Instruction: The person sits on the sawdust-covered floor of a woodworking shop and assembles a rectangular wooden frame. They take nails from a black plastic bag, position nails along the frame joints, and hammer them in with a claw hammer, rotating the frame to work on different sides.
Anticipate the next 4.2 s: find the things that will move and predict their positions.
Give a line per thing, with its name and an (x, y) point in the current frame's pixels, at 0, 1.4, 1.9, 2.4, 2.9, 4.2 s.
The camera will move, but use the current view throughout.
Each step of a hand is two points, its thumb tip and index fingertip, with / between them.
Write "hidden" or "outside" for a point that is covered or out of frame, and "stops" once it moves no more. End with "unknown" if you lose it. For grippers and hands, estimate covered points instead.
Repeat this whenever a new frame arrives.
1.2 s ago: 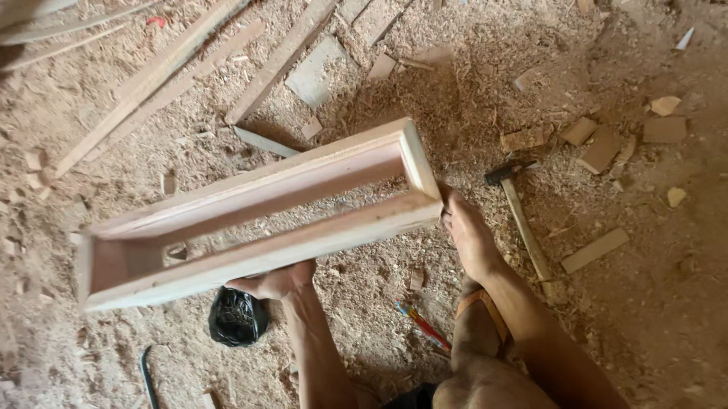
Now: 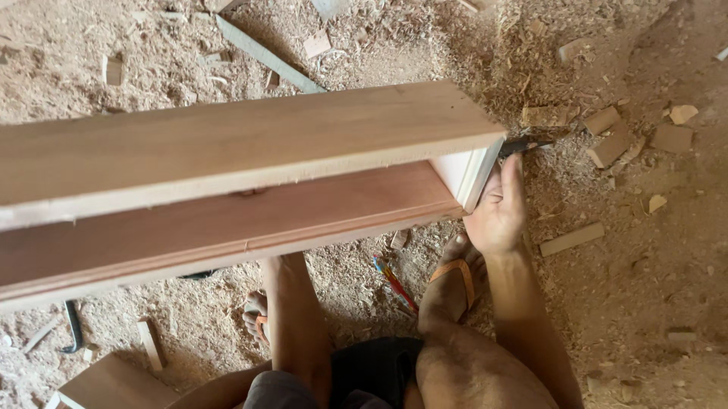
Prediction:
rectangular wooden frame: (233, 187) (284, 144) (270, 144) (278, 144) (282, 146) (273, 182)
claw hammer with wooden handle: (518, 150) (522, 206) (511, 199) (481, 193) (465, 195) (478, 227)
left hand: (226, 194)/(245, 182) (231, 194)/(264, 170) (213, 180)/(244, 159) (227, 185)/(257, 171) (240, 172)/(265, 154) (259, 181)/(278, 179)
right hand: (515, 161)/(474, 130) (521, 239)/(511, 219) (494, 253)/(507, 222) (464, 242)/(483, 208) (452, 247)/(466, 218) (471, 258)/(481, 233)

